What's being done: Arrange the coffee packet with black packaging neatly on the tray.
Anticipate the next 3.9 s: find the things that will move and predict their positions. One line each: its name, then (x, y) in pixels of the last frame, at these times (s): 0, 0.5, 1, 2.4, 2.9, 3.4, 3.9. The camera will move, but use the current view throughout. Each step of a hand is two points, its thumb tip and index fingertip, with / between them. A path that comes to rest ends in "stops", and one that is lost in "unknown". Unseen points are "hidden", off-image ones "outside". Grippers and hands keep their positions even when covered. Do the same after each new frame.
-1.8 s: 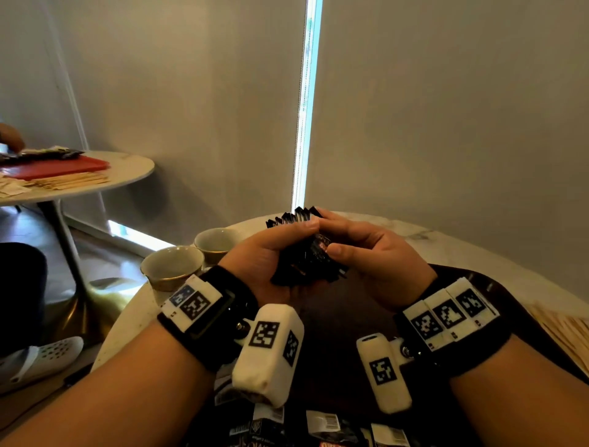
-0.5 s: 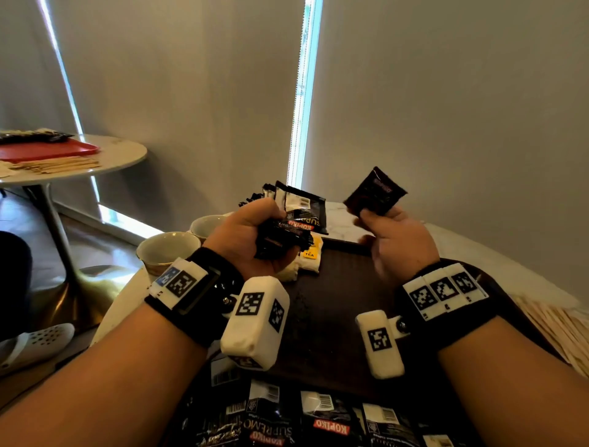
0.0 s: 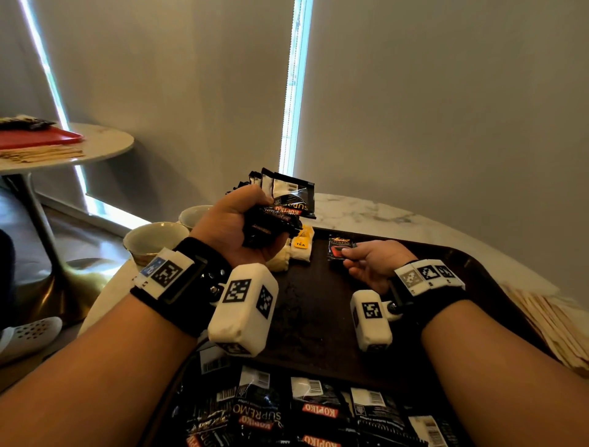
black Kopiko coffee packet: (341, 250) (327, 250) stops
black Kopiko coffee packet: (293, 195) (294, 199) (298, 202) (368, 174) (360, 243) (352, 251) (351, 253)
left hand: (276, 202)/(283, 207) (275, 202)/(283, 207) (279, 204)/(286, 211) (287, 205)/(295, 215) stops
right hand: (343, 255)/(341, 255) (339, 249)/(339, 249) (340, 241)/(339, 242) (365, 197)/(368, 198) (370, 254)/(366, 246) (363, 258)/(361, 259) (359, 246)/(362, 252)

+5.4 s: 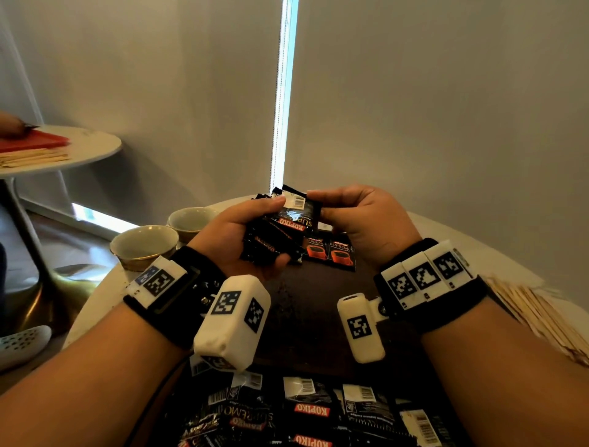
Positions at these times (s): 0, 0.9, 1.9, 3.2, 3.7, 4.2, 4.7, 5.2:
bunch of black coffee packets: (276, 232) (262, 221) (263, 223) (269, 233) (262, 223) (262, 225) (262, 226) (270, 228)
black Kopiko coffee packet: (297, 210) (319, 247) (317, 250) stops
black Kopiko coffee packet: hidden hidden hidden (298, 201) (353, 241) (346, 251) stops
left hand: (286, 201)/(306, 215) (270, 190)/(288, 209) (270, 194)/(287, 211) (274, 187)/(300, 215) (269, 188)/(287, 214) (270, 189)/(286, 211) (267, 186)/(286, 214) (273, 191)/(295, 218)
right hand: (318, 212)/(310, 198) (333, 255)/(333, 248) (333, 247)/(330, 254) (307, 216)/(304, 211) (366, 252)/(358, 244) (361, 259)/(354, 253) (355, 248)/(355, 254) (343, 203)/(347, 210)

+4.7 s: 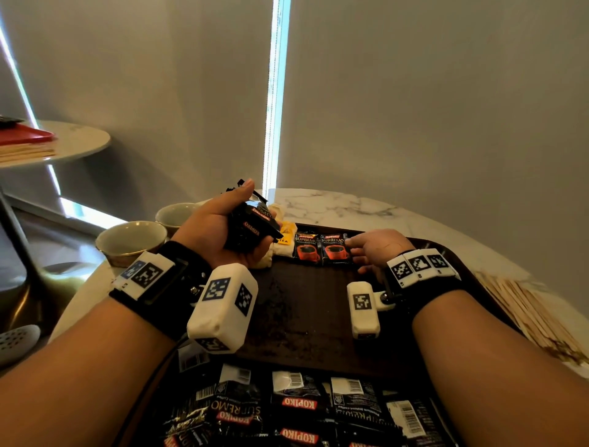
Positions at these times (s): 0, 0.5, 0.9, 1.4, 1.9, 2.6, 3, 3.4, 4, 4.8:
bunch of black coffee packets: (251, 221) (259, 224) (278, 228) (284, 219) (278, 226) (260, 226) (246, 219) (245, 219) (245, 218) (251, 221)
black Kopiko coffee packet: hidden hidden hidden hidden hidden (283, 201) (318, 212) (310, 243) (308, 246) (308, 251)
left hand: (256, 181)/(275, 209) (261, 186)/(284, 213) (272, 181)/(311, 210) (279, 196)/(314, 205) (279, 208)/(306, 210) (273, 204)/(290, 208) (253, 190)/(271, 202) (252, 190)/(269, 203) (252, 188)/(270, 201) (259, 201)/(279, 207)
right hand: (346, 244)/(346, 250) (333, 199)/(338, 205) (277, 267)/(287, 209) (283, 251)/(301, 205) (279, 267)/(289, 217) (301, 199)/(295, 181) (324, 225)/(326, 218) (326, 251)/(329, 243) (324, 253)/(324, 248) (333, 236)/(330, 245)

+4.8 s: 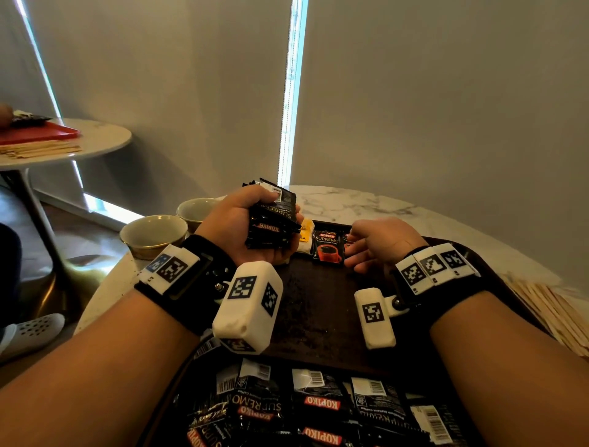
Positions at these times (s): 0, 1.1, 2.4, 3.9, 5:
bunch of black coffee packets: (271, 217) (280, 227) (275, 221) (285, 227) (277, 237)
black Kopiko coffee packet: hidden (313, 186) (359, 250) (360, 257) (360, 257)
black Kopiko coffee packet: hidden hidden hidden (300, 209) (357, 189)
left hand: (280, 196)/(300, 203) (287, 182)/(309, 215) (280, 182)/(304, 202) (290, 198)/(306, 209) (287, 196)/(293, 213)
right hand: (352, 233)/(350, 243) (332, 195)/(333, 192) (373, 259)/(366, 235) (326, 232)/(311, 202) (373, 186)/(368, 189)

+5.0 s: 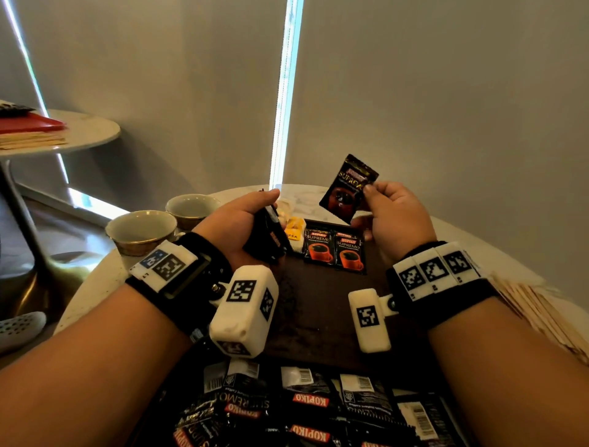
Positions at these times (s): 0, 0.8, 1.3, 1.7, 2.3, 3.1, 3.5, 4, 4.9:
bunch of black coffee packets: (268, 234) (282, 257) (287, 264) (289, 264) (290, 264) (288, 235) (283, 240) (281, 252) (284, 260)
black Kopiko coffee packet: (349, 188) (326, 243) (321, 250) (322, 251) (319, 253) stops
black Kopiko coffee packet: hidden hidden hidden hidden hidden (297, 217) (301, 211) (362, 237) (354, 259)
left hand: (279, 193)/(285, 210) (300, 227)/(305, 234) (307, 237)/(311, 247) (308, 237)/(309, 247) (308, 235)/(311, 246) (292, 206)/(307, 217) (291, 196)/(313, 220) (302, 225)/(303, 230) (303, 234)/(301, 240)
right hand: (365, 185)/(359, 188) (345, 254)/(344, 240) (338, 258)/(335, 243) (338, 258)/(336, 244) (338, 254)/(337, 245) (322, 242)/(305, 211) (321, 224)/(308, 213) (371, 234)/(372, 226) (364, 256)/(366, 252)

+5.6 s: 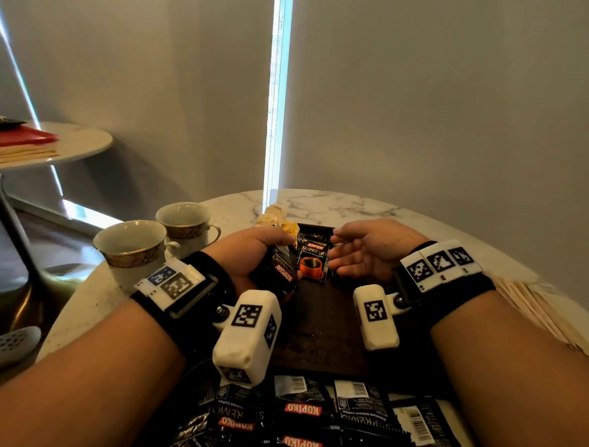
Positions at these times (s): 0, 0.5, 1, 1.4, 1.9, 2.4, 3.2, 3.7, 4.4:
bunch of black coffee packets: (277, 268) (279, 270) (278, 268) (275, 243) (271, 258) (273, 264) (277, 271) (278, 272) (272, 238)
black Kopiko coffee packet: hidden hidden hidden (277, 231) (295, 215) (320, 245) (312, 262) stops
left hand: (295, 242)/(296, 251) (295, 243)/(301, 256) (295, 239)/(300, 248) (281, 209)/(297, 225) (280, 205)/(296, 232) (289, 229)/(293, 237) (297, 241)/(299, 250) (295, 242)/(299, 250) (276, 206)/(291, 223)
right hand: (334, 233)/(334, 244) (317, 244)/(317, 257) (319, 243)/(318, 248) (307, 250)/(290, 219) (311, 217)/(305, 212) (332, 248)/(332, 236) (328, 259)/(324, 244) (326, 248)/(326, 243) (304, 250)/(285, 214)

